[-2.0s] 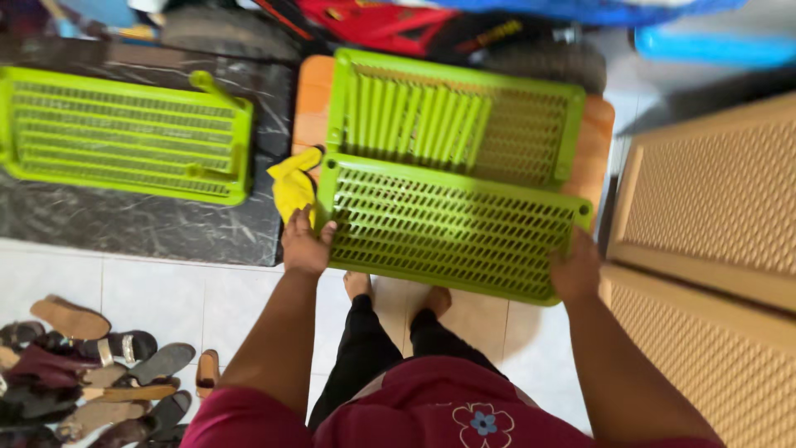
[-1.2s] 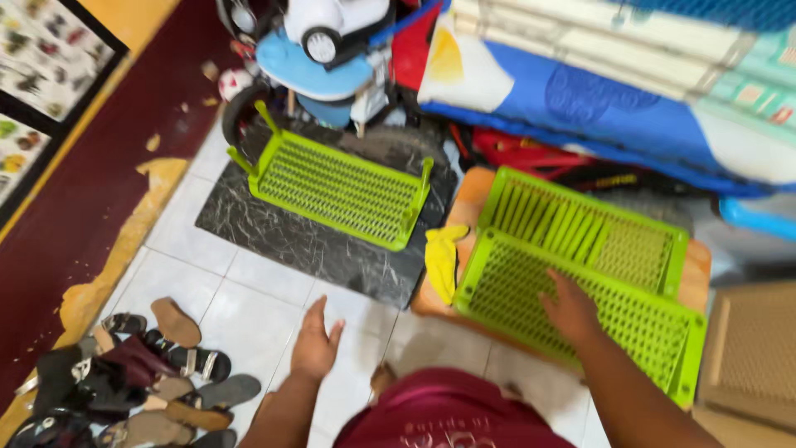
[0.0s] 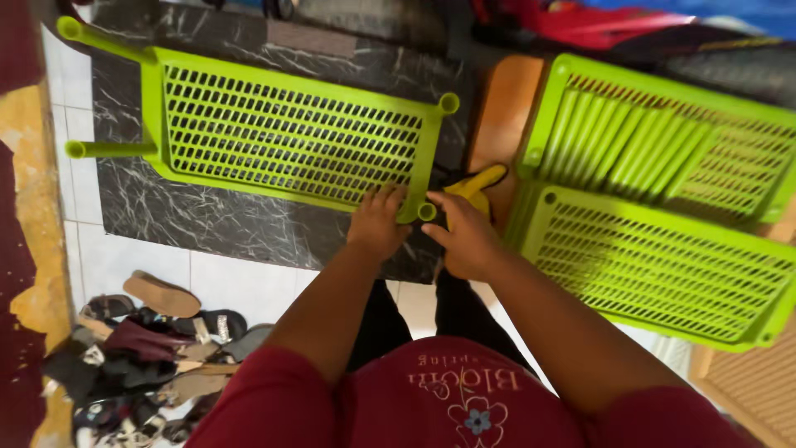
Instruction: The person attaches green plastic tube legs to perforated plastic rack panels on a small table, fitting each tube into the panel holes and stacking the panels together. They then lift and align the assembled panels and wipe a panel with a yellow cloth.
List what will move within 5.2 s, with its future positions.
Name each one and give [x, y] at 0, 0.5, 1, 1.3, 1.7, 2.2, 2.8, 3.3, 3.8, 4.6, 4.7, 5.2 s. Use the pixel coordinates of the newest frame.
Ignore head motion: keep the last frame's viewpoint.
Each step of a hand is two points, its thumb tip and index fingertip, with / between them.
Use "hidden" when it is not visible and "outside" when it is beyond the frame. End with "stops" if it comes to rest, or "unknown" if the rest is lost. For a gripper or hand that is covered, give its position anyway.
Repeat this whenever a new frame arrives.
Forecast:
green plastic tube leg: [423, 213] [422, 219] [457, 209] [558, 210] [661, 237] [694, 266] [786, 269] [770, 190] [709, 166] [723, 165] stops
left hand: [411, 228]/[405, 181] [418, 230]/[419, 183] [421, 223]/[422, 181] [482, 216]/[491, 178] [594, 242]/[610, 204] [611, 274]/[629, 235] [635, 262]/[634, 230] [675, 241]/[677, 208] [690, 228]/[698, 198] [634, 236]/[633, 209] [597, 239]/[595, 214] [425, 252]/[419, 229]
right hand: [422, 227]/[426, 191] [406, 220]/[408, 201] [440, 215]/[445, 195] [543, 209]/[555, 185] [649, 234]/[657, 209] [685, 262]/[685, 234] [785, 261]/[781, 240] [767, 170]/[750, 156] [696, 148]/[704, 149] [717, 165]/[703, 156] [677, 163]/[667, 155] [507, 192]/[501, 182]

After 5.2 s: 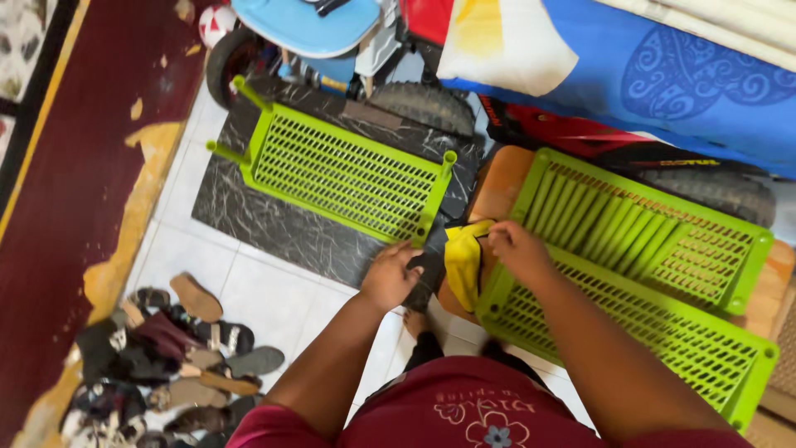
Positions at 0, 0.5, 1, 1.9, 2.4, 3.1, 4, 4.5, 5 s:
green plastic tube leg: [446, 165] [446, 165] [446, 165] [448, 174] [447, 173] [455, 172] [537, 238] [665, 265] [738, 352]
left hand: [421, 269]/[419, 251] [420, 240]/[420, 223] [423, 246]/[435, 227] [414, 248]/[440, 226] [424, 258]/[441, 227] [425, 255]/[440, 221] [445, 243]/[452, 209] [526, 272]/[535, 235] [520, 325]/[535, 293]
right hand: [488, 231]/[487, 226] [474, 209]/[474, 201] [436, 179]/[459, 164] [434, 176]/[441, 164] [427, 168]/[439, 168] [444, 157]/[453, 154] [550, 218]/[551, 211] [648, 258]/[677, 232] [737, 349]/[738, 320]

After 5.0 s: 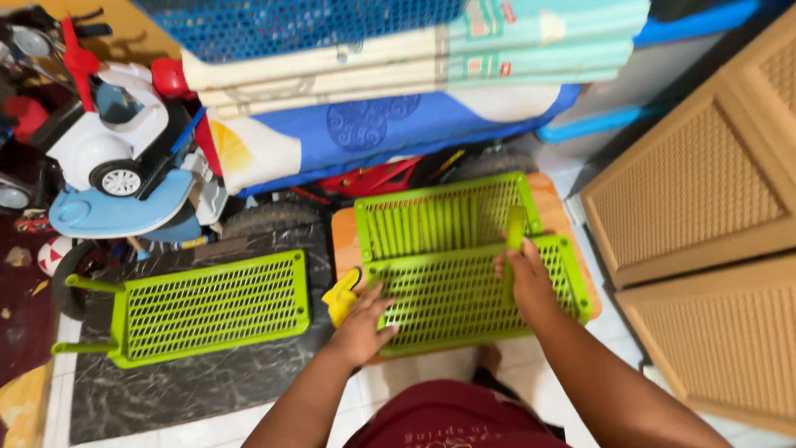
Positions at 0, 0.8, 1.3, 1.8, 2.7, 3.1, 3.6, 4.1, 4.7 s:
green plastic tube leg: [512, 251] [524, 208] [490, 218] [484, 214] hidden hidden hidden hidden hidden
left hand: [395, 331]/[393, 301] [482, 273]/[481, 252] [500, 253]/[495, 233] [477, 257]/[467, 235] outside outside outside/[60, 443] [50, 426]/[59, 409] [130, 381]/[132, 350]
right hand: [510, 250]/[504, 233] [514, 202]/[516, 198] [476, 218]/[486, 211] [486, 222]/[486, 218] [242, 342]/[236, 334] [176, 334]/[172, 329] [126, 296]/[126, 291] [171, 308]/[177, 304] [90, 368]/[107, 338]

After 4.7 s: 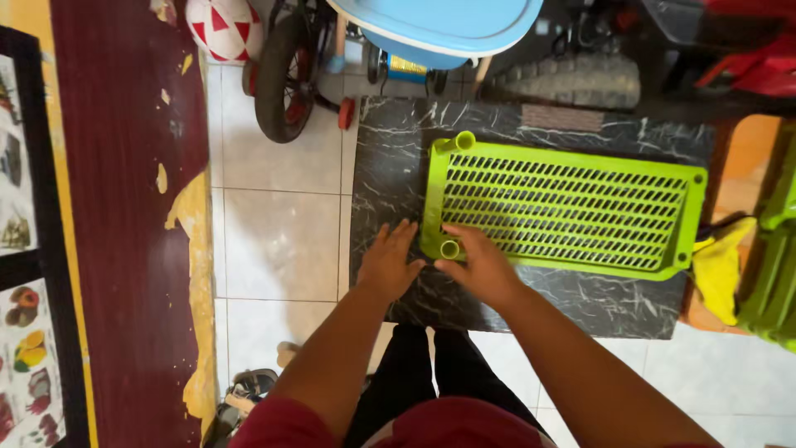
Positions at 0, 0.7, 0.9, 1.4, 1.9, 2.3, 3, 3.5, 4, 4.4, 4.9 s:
green plastic tube leg: [448, 249] [444, 261] [446, 257] [531, 265] [727, 442] outside outside outside outside outside outside
left hand: [420, 267]/[412, 224] [423, 249]/[431, 209] [423, 247]/[429, 209] [445, 282]/[439, 227] [614, 387]/[636, 362] outside outside outside outside outside outside
right hand: [432, 263]/[442, 222] [437, 267]/[422, 252] [441, 269]/[426, 252] [514, 267]/[513, 250] [705, 420]/[693, 385] outside outside outside outside outside outside

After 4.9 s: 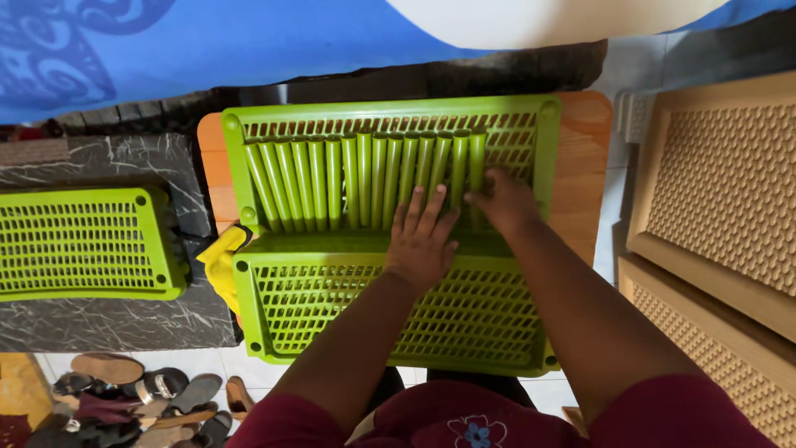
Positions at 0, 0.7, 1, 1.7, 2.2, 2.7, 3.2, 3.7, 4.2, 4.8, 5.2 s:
left hand: [461, 240]/[463, 197] [312, 309]/[276, 270] [147, 444]/[101, 425] outside outside outside outside [25, 273]/[8, 230] [25, 268]/[1, 229] outside [37, 366]/[40, 329]
right hand: [448, 187]/[473, 163] [381, 243]/[383, 224] [174, 359]/[190, 343] outside outside outside outside outside outside outside outside

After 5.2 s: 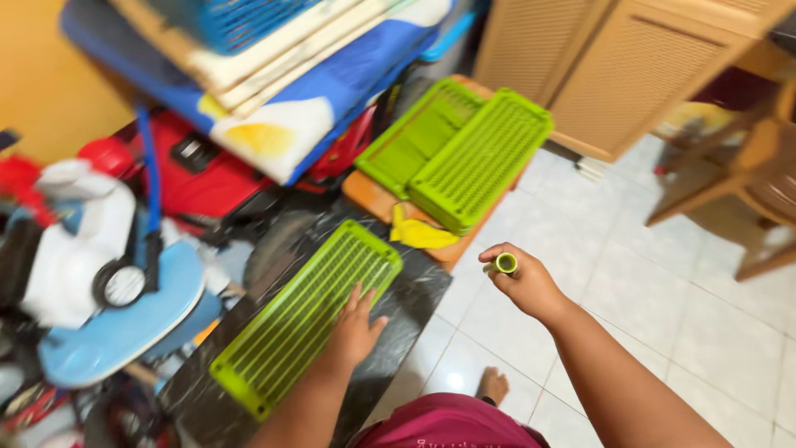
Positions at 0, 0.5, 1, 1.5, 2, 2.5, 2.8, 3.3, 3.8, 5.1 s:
green plastic tube leg: [502, 264] [765, 218] outside [623, 38] [500, 54] [465, 95] [458, 102] [457, 99] [455, 106] hidden
left hand: [385, 320]/[372, 287] [555, 256]/[548, 227] [590, 194]/[587, 167] [515, 134]/[504, 121] [467, 127]/[447, 122] [475, 132]/[457, 126] [482, 136]/[465, 130] [481, 148]/[463, 142] [485, 154]/[465, 145] [474, 338]/[447, 352]
right hand: [493, 274]/[484, 260] [729, 234]/[728, 212] [777, 122]/[780, 103] [611, 57]/[607, 41] [492, 66]/[483, 63] [453, 106]/[455, 106] [446, 113]/[447, 112] [456, 115]/[449, 112] [461, 130]/[450, 126] [448, 202]/[439, 206]

